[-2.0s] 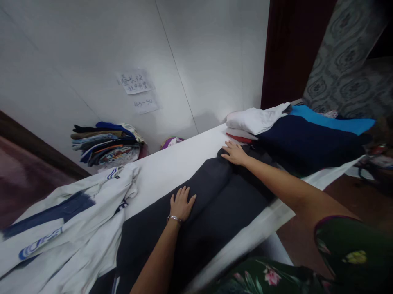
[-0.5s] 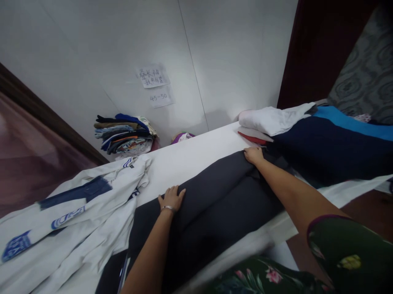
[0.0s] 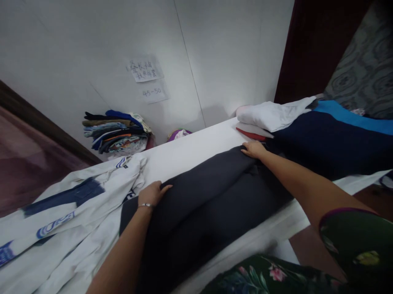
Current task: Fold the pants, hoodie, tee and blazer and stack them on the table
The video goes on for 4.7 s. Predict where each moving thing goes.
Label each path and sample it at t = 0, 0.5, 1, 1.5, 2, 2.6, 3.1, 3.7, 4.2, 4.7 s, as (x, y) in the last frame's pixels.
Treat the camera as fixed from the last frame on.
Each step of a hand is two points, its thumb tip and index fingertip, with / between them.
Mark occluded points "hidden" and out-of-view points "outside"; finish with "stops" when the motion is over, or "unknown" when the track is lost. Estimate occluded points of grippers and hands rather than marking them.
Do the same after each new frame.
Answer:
dark gray blazer: (206, 204) (205, 197) (204, 190) (207, 188) (207, 189) (200, 187) stops
left hand: (170, 185)/(161, 189) (166, 182)/(159, 181) (215, 173)/(214, 165) (241, 165)/(241, 165) (239, 178)/(245, 176) (239, 161)/(238, 153) (237, 162)/(240, 153) (239, 163)/(241, 159) (236, 159)/(233, 154) (247, 163)/(245, 156)
right hand: (241, 150)/(243, 147) (235, 144)/(237, 142) (263, 160)/(258, 156) (264, 169)/(257, 167) (264, 174)/(258, 173) (245, 153)/(245, 151) (251, 154)/(249, 150) (244, 157)/(238, 148) (240, 163)/(234, 152) (251, 155)/(246, 148)

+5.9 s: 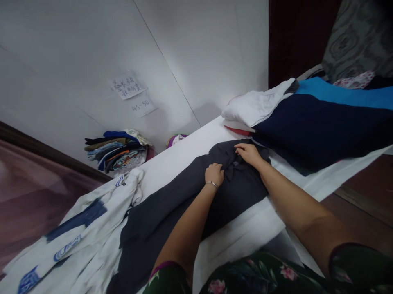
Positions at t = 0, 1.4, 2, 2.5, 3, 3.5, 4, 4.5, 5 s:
left hand: (223, 170)/(223, 166) (212, 162)/(213, 162) (213, 162)/(213, 162) (213, 163)/(214, 163) (215, 164)/(215, 163) (215, 163)/(215, 163) (217, 165)/(218, 158) (225, 171)/(226, 167) (221, 165)/(220, 166)
right hand: (238, 150)/(233, 147) (231, 164)/(231, 162) (232, 162)/(229, 158) (228, 163)/(226, 155) (228, 163)/(226, 156) (230, 164)/(227, 160) (230, 166)/(227, 166) (227, 165)/(219, 159) (226, 159)/(223, 151)

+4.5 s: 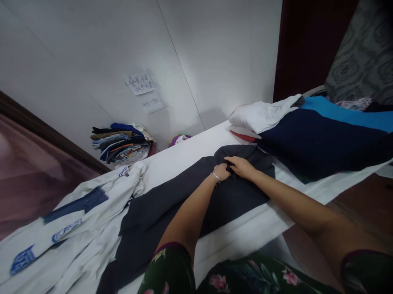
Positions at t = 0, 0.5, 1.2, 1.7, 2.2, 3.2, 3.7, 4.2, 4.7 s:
dark gray blazer: (195, 194) (195, 195) (198, 199) (203, 199) (205, 201) (203, 205) (202, 204) stops
left hand: (229, 173)/(230, 169) (225, 167)/(224, 167) (207, 171)/(203, 167) (206, 163)/(201, 160) (206, 166)/(206, 170) (209, 167)/(205, 169) (211, 176)/(207, 172) (211, 181)/(212, 182) (192, 173)/(190, 169)
right hand: (232, 167)/(224, 160) (231, 161)/(228, 154) (228, 159)/(228, 155) (221, 150)/(223, 146) (229, 155)/(231, 157) (224, 153)/(230, 155) (226, 153)/(227, 149) (230, 152)/(229, 149) (232, 160)/(229, 155)

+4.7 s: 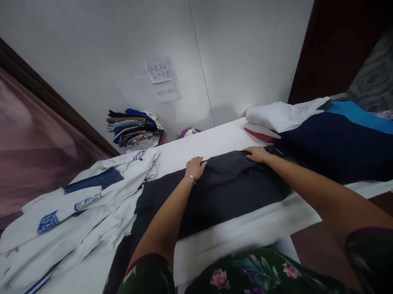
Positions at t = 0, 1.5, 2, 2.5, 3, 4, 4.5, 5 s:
left hand: (206, 163)/(204, 160) (201, 189)/(199, 179) (205, 179)/(199, 172) (204, 178)/(198, 171) (203, 178)/(196, 171) (202, 177)/(194, 172) unknown
right hand: (246, 156)/(242, 151) (244, 156)/(242, 152) (237, 162)/(238, 156) (265, 148)/(261, 147) (268, 175)/(266, 166) (255, 181)/(251, 170) (236, 167)/(238, 159) (271, 158)/(263, 153)

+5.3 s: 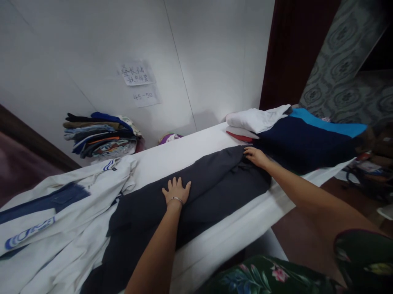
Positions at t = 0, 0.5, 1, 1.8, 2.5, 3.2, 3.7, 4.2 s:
dark gray blazer: (195, 198) (196, 200) (210, 193) (209, 190) (214, 189) (208, 191) (202, 196) (202, 198)
left hand: (189, 182)/(180, 178) (190, 183)/(181, 179) (191, 184)/(183, 180) (134, 231)/(134, 232) (144, 221)/(137, 231) (164, 199)/(155, 198) (163, 200)/(155, 198) (149, 197)/(138, 197)
right hand: (246, 156)/(241, 154) (235, 155)/(234, 157) (220, 175)/(218, 168) (223, 174)/(220, 167) (222, 173)/(220, 167) (221, 174)/(219, 168) (199, 161)/(197, 156) (206, 161)/(203, 160)

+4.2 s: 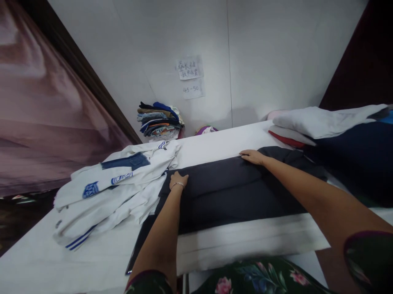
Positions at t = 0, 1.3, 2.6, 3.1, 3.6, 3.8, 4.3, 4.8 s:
left hand: (188, 175)/(179, 173) (183, 176)/(178, 176) (209, 177)/(201, 171) (210, 180)/(202, 174) (191, 212)/(190, 204) (193, 222)/(193, 210) (199, 208)/(200, 204) (207, 209)/(208, 203)
right hand: (242, 157)/(238, 155) (261, 156)/(264, 155) (270, 163)/(269, 158) (265, 173)/(264, 166) (295, 188)/(289, 181) (316, 205)/(309, 192) (310, 207)/(300, 191) (309, 197)/(295, 182)

